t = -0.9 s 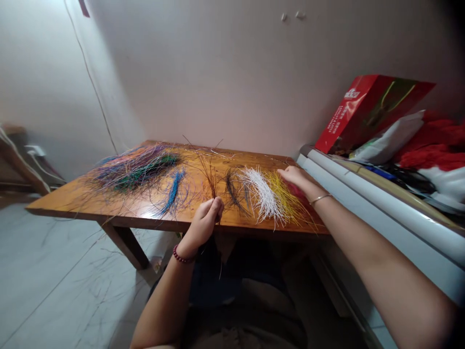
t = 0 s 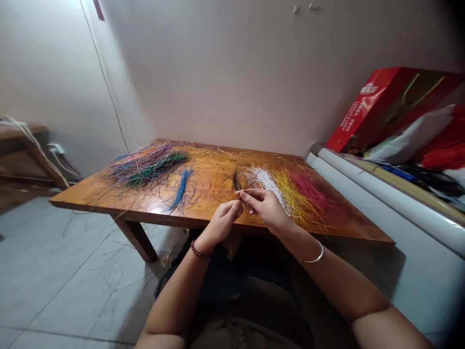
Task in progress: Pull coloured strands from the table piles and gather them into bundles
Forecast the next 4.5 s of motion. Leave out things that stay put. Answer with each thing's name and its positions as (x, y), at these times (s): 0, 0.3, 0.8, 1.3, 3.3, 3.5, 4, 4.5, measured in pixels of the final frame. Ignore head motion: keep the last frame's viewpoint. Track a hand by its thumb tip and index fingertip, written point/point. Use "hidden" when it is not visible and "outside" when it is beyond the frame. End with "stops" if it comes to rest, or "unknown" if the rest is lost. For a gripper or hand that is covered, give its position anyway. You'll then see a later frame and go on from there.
thin bundle of dark strands: (238, 197) (236, 196) (236, 198) (237, 199) (181, 182) (187, 181) (219, 191) (262, 196)
left hand: (242, 201)/(237, 218) (237, 198)/(235, 214) (238, 201)/(239, 211) (239, 203)/(236, 208) (181, 186)/(186, 201) (190, 185)/(192, 199) (218, 190)/(216, 204) (249, 210)/(244, 223)
right hand: (239, 195)/(237, 198) (239, 192)/(235, 195) (243, 201)/(243, 197) (249, 193)/(248, 191) (235, 164)/(236, 162) (237, 165)/(232, 164) (216, 187)/(216, 196) (292, 161)/(286, 167)

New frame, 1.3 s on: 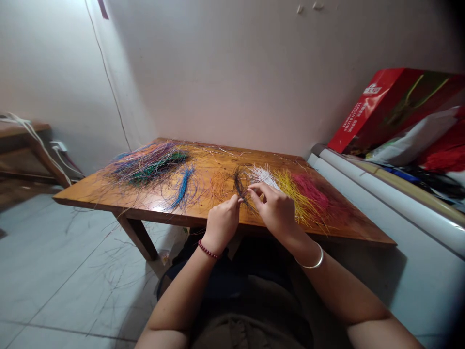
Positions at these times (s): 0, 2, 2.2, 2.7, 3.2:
thin bundle of dark strands: (239, 198) (184, 180) (190, 179) (221, 190) (264, 195)
left hand: (241, 202)/(238, 207) (184, 184)/(189, 199) (192, 183)/(195, 198) (220, 189)/(218, 203) (251, 209)/(246, 222)
right hand: (251, 192)/(250, 190) (237, 163)/(238, 162) (239, 165)/(234, 163) (218, 186)/(218, 195) (295, 161)/(289, 167)

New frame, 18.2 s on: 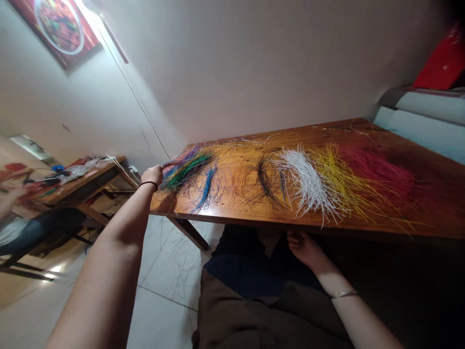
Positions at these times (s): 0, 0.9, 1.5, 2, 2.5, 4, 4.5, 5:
bundle of mixed-colour strands: (166, 167) (159, 156) (161, 164) (161, 165) (161, 163) (114, 140) (200, 198) (228, 211)
left hand: (163, 168)/(161, 170) (158, 167)/(155, 169) (160, 172)/(158, 174) (158, 168)/(155, 172) (159, 168)/(156, 171) (105, 162)/(116, 169) (197, 216)/(203, 223) (217, 236)/(221, 243)

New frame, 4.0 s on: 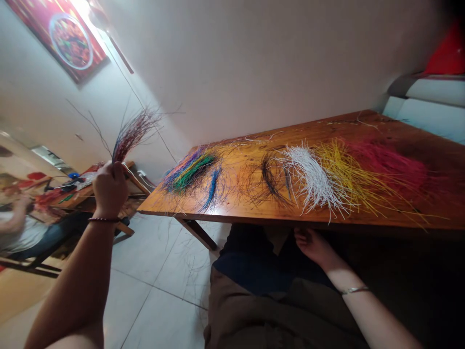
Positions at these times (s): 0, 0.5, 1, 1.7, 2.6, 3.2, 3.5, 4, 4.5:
bundle of mixed-colour strands: (125, 144) (206, 196) (234, 209) (239, 213) (229, 209) (228, 210) (228, 210) (231, 210) (236, 211)
single yellow strand: hidden hidden hidden (271, 189) (430, 138) (437, 112) (366, 171) hidden hidden
left hand: (118, 165)/(127, 172) (204, 214)/(210, 220) (224, 233)/(228, 240) (228, 235)/(231, 242) (219, 233)/(223, 238) (219, 234)/(223, 238) (219, 234)/(223, 239) (221, 234)/(225, 239) (224, 235)/(228, 241)
right hand: (300, 228)/(302, 227) (277, 230)/(272, 231) (291, 177)/(293, 167) (282, 181)/(281, 179) outside (455, 88)/(444, 95) (367, 170)/(368, 171) (359, 185)/(359, 164) (293, 215)/(290, 200)

